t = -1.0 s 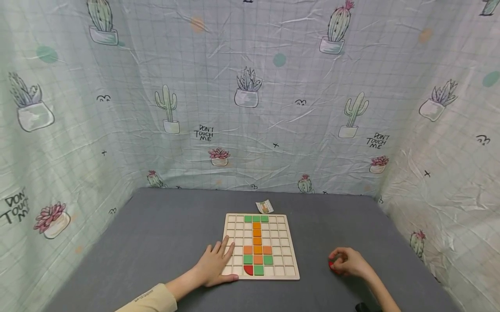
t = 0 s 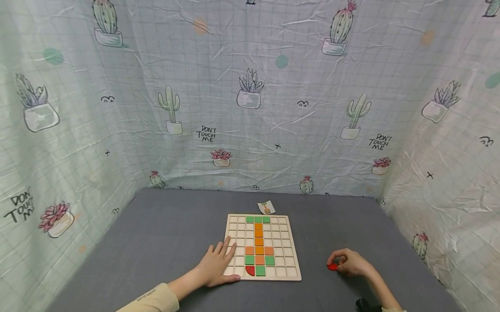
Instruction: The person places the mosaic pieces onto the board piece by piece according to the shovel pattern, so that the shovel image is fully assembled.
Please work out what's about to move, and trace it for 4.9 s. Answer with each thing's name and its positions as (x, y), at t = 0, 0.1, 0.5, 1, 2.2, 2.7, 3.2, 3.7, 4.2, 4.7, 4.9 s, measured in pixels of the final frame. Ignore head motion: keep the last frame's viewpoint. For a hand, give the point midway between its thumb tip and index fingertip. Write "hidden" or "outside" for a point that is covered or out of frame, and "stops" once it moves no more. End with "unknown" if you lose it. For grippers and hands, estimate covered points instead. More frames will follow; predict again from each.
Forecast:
red quarter-circle mosaic piece: (333, 267) (333, 267) (332, 266) (332, 263) (329, 261) (329, 260) (323, 260) (312, 260) (298, 266) (286, 269) (282, 269)
right hand: (332, 269) (331, 268) (330, 267) (328, 266) (329, 266) (328, 265) (322, 264) (311, 264) (296, 270) (286, 272) (281, 273)

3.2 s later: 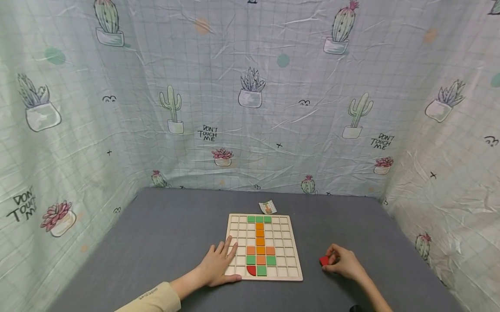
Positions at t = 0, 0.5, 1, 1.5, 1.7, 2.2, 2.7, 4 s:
red quarter-circle mosaic piece: (324, 260) (313, 260) (299, 266) (287, 269) (283, 268) (275, 268) (273, 269) hidden
right hand: (324, 264) (312, 264) (298, 270) (287, 273) (283, 273) (274, 273) (272, 274) unknown

